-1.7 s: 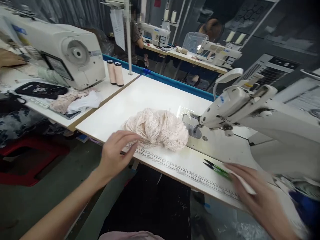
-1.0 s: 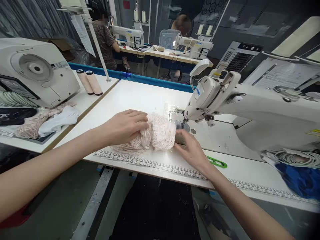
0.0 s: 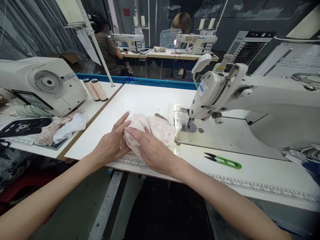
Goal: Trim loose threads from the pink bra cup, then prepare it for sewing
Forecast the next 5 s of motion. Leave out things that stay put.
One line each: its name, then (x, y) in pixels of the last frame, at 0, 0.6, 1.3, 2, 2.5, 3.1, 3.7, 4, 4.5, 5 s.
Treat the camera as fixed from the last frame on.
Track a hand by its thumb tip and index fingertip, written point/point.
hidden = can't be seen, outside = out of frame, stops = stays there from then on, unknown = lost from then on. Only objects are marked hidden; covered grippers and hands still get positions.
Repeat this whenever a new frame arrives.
stack of pink lace bra cups: (149, 133) (148, 134) (148, 131) (149, 136) (148, 135) (144, 138) (147, 137) (146, 137) (144, 138) (143, 137)
brown cardboard piece: hidden hidden hidden hidden hidden (151, 119) (164, 114) (165, 113) (163, 118) (164, 120)
left hand: (130, 142)/(132, 124) (126, 140)/(138, 131) (130, 141)/(135, 122) (130, 142)/(146, 132) (130, 141)/(144, 131) (126, 142)/(144, 129) (130, 142)/(143, 136) (128, 143)/(145, 134) (136, 154)/(145, 136) (131, 144)/(142, 134)
right hand: (140, 146)/(124, 131) (171, 131)/(174, 126) (135, 134)/(132, 135) (173, 128)/(172, 128) (166, 119)/(166, 123) (150, 129)/(145, 133) (168, 119)/(165, 114) (167, 116)/(165, 118) (163, 117)/(166, 121) (170, 124)/(165, 118)

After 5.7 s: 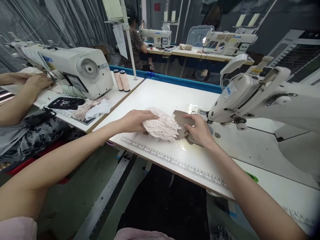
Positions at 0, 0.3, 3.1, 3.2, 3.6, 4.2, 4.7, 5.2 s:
stack of pink lace bra cups: (160, 125) (156, 124) hidden hidden (157, 123) (149, 121) (141, 121) (139, 118)
right hand: (187, 123)/(184, 116) (194, 126)/(188, 119) unknown

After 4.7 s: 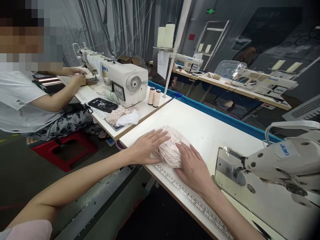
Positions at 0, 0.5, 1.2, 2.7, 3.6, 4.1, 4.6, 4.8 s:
stack of pink lace bra cups: (171, 147) (168, 142) stops
left hand: (162, 159)/(169, 136) (154, 149)/(156, 141) (165, 139)/(171, 141) (156, 139)/(163, 140) (154, 146)/(158, 145) (168, 135)/(167, 135) (154, 148)/(158, 144) (153, 148)/(153, 143)
right hand: (178, 164)/(176, 144) (179, 156)/(173, 139) (170, 144)/(174, 139) (167, 139)/(170, 141) (173, 133)/(177, 141) (164, 138)/(173, 139) (169, 135)/(173, 135) (158, 145)/(162, 134)

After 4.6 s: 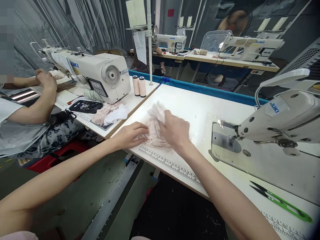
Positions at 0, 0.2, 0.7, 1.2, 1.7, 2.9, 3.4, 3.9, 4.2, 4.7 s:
stack of pink lace bra cups: (159, 127) (159, 127) (159, 132) (157, 135) (159, 132) (171, 128) stops
left hand: (146, 138)/(149, 133) (145, 138)/(144, 134) (155, 136)/(158, 118) (151, 146)/(155, 125) (151, 146)/(155, 125) (167, 138)/(169, 118) stops
right hand: (158, 121)/(162, 120) (149, 134)/(152, 122) (160, 132)/(155, 123) (158, 130)/(159, 117) (166, 147)/(162, 128) (173, 137)/(174, 119) stops

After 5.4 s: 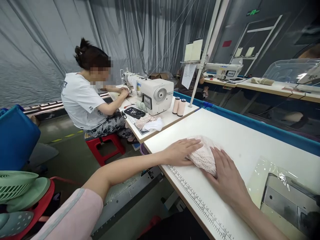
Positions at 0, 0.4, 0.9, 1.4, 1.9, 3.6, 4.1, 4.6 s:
stack of pink lace bra cups: (205, 155) (205, 155) (204, 154) (205, 155) (214, 158) hidden hidden outside
left hand: (197, 164)/(205, 144) (197, 164)/(204, 145) (196, 164)/(204, 145) (197, 165)/(204, 145) (191, 161)/(208, 152) unknown
right hand: (205, 166)/(211, 148) (205, 167)/(211, 148) (205, 166)/(210, 148) (203, 166)/(210, 147) outside/(259, 235) unknown

